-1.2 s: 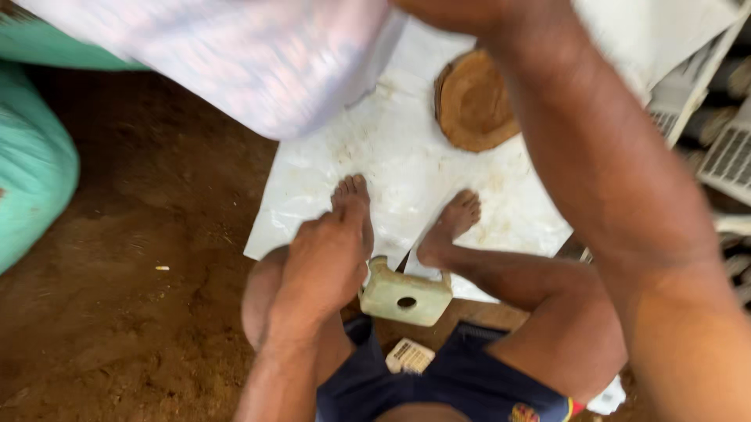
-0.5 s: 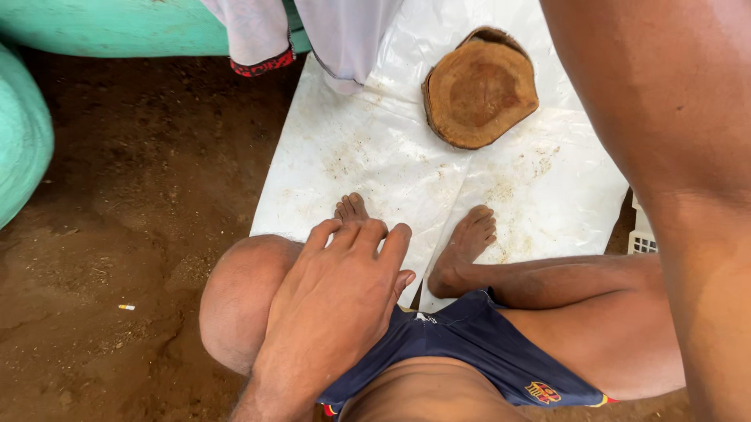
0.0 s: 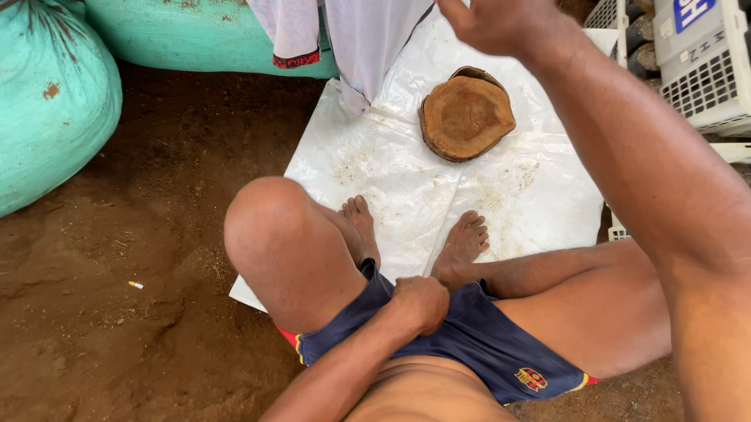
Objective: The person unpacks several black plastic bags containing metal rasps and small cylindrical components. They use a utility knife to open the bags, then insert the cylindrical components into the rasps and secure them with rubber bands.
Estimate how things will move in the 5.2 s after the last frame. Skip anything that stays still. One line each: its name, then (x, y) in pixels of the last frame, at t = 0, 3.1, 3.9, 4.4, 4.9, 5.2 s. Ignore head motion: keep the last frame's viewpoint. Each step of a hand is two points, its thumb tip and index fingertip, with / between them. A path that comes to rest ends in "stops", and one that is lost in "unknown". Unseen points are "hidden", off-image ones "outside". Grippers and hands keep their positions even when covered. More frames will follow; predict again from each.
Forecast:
clear bag with yellow print and black contents: hidden outside (408, 147) (363, 151) stops
left hand: (429, 309)/(430, 306) outside (398, 140)/(407, 129) outside outside outside

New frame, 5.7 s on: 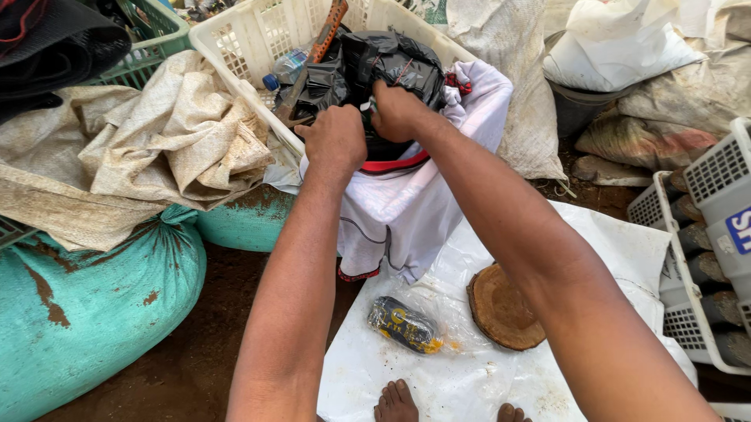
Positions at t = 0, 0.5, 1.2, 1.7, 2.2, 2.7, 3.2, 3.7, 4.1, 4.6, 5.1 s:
black plastic bag: (381, 88) (386, 89) (392, 94) (412, 183) (446, 334) (359, 353) (340, 348) (356, 352) (348, 352) (339, 349) (353, 353)
black bundle tied with rubber bands: hidden hidden hidden hidden hidden hidden hidden (374, 321) (461, 363) (514, 382) (514, 382)
left hand: (346, 143)/(350, 132) (347, 133)/(351, 119) (344, 53)/(349, 45) unknown
right hand: (371, 117)/(378, 94) (381, 143)/(371, 126) (438, 35)/(443, 43) unknown

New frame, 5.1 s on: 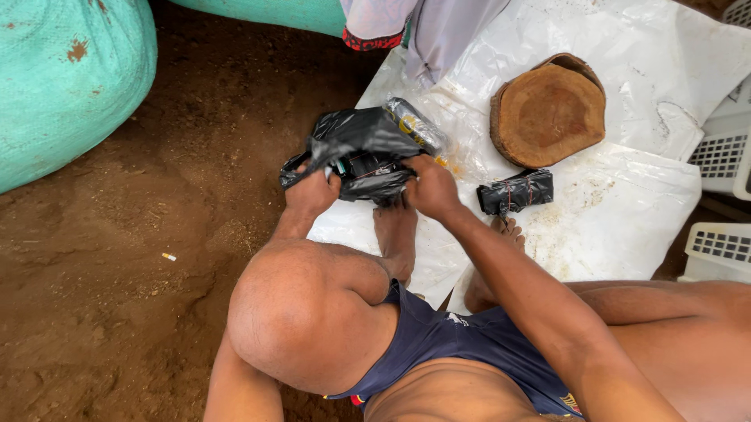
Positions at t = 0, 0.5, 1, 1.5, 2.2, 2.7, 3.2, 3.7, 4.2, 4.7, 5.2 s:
clear bag with yellow print and black contents: (417, 127) (417, 127) (417, 127) (419, 152) (475, 156) (484, 156) (473, 150) (475, 151) (471, 176) (448, 161) (457, 146)
black plastic bag: (356, 152) (342, 147) (355, 151) (430, 192) (430, 192) (430, 192) (430, 192) (430, 192) (430, 192) (430, 192) (366, 173)
small green and white box: hidden (406, 188) (548, 137) (554, 135) stops
left hand: (333, 173)/(325, 166) (395, 187)/(384, 162) (378, 198)/(410, 157) (403, 171)/(401, 142) (463, 114)/(466, 102) (505, 90)/(482, 115) (478, 120)/(439, 97) (485, 114)/(495, 101) (507, 152)/(514, 137) (499, 126)/(510, 102) (347, 153)/(328, 106)
right hand: (410, 178)/(401, 161) (408, 165)/(400, 163) (546, 131)/(572, 118) (450, 197)/(456, 183) (528, 192)/(536, 186) (576, 145)/(572, 163) (567, 146)/(560, 159) (521, 159)/(514, 151) (462, 219)/(471, 200) (444, 200)/(456, 179) (456, 185)/(463, 170)

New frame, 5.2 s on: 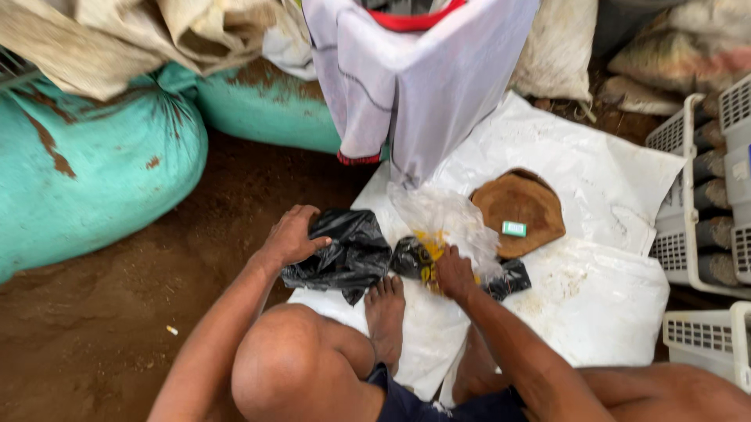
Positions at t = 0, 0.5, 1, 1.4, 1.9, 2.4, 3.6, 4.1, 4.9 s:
clear bag with yellow print and black contents: (434, 240) (444, 220) (428, 214) (431, 215) (364, 190) (380, 186) (403, 212) (393, 185) (406, 194)
small green and white box: hidden hidden hidden (323, 248) (326, 254) (325, 253) (311, 257) (364, 227) (395, 197)
left hand: (334, 240)/(323, 204) (299, 234)/(295, 240) (326, 264)/(332, 242) (324, 247)/(325, 228) (333, 258)/(328, 244) (327, 256)/(321, 237) (321, 253)/(307, 257) (371, 224)/(373, 205) (404, 183)/(395, 176)
right hand: (432, 273)/(439, 260) (436, 254)/(444, 238) (413, 245)/(428, 235) (413, 229)/(422, 225) (362, 211)/(366, 202) (383, 197)/(382, 192) (393, 235)/(406, 217) (382, 209)/(380, 199) (376, 215)/(379, 196)

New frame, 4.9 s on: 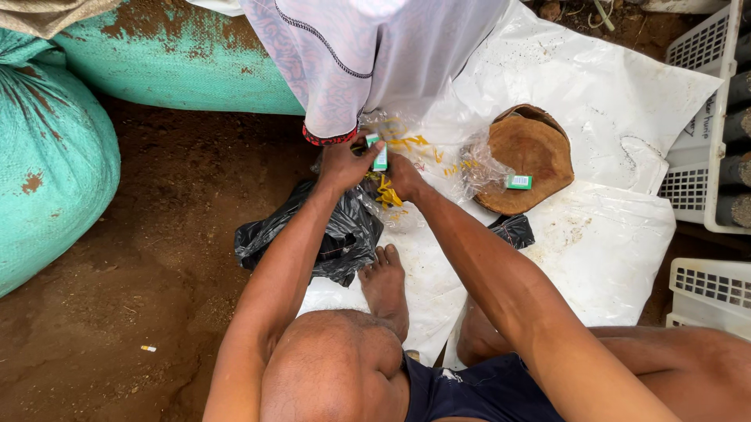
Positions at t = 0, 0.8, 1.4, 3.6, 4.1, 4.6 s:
clear bag with yellow print and black contents: (393, 158) (310, 154) (322, 152) (365, 187) stops
small green and white box: (377, 152) (347, 147) hidden hidden hidden hidden
small translucent plastic bag: hidden hidden hidden (550, 171) (423, 206) (423, 206)
left hand: (386, 136)/(374, 127) (257, 157)/(250, 147) (286, 180)/(251, 152) (478, 115)/(462, 110) (421, 228)/(408, 215) (394, 234)/(408, 218)
right hand: (356, 179)/(357, 153) (340, 161)/(350, 143) (376, 169)/(385, 131) (557, 98)/(540, 97) (433, 183)/(441, 175) (424, 236)/(414, 228)

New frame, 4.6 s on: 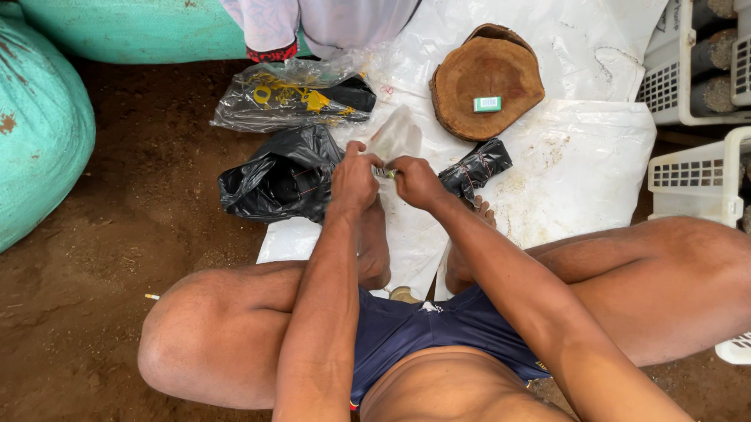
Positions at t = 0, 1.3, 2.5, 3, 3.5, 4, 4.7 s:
small translucent plastic bag: (393, 143) (392, 146) (395, 141) (397, 137) (256, 108) (235, 137) (231, 133)
bunch of small metal tools: hidden hidden (401, 159) (442, 152) (445, 154) (531, 142) (540, 174)
left hand: (369, 175)/(381, 158) (375, 173)/(376, 166) (377, 182)/(379, 147) (382, 138)/(379, 119) (207, 93)/(200, 107) (223, 127)/(220, 133) (477, 172)/(452, 149)
right hand: (396, 172)/(386, 165) (413, 176)/(399, 158) (388, 151)/(391, 158) (450, 144)/(455, 141) (452, 147)/(459, 146) (537, 134)/(537, 137) (541, 180)/(558, 190)

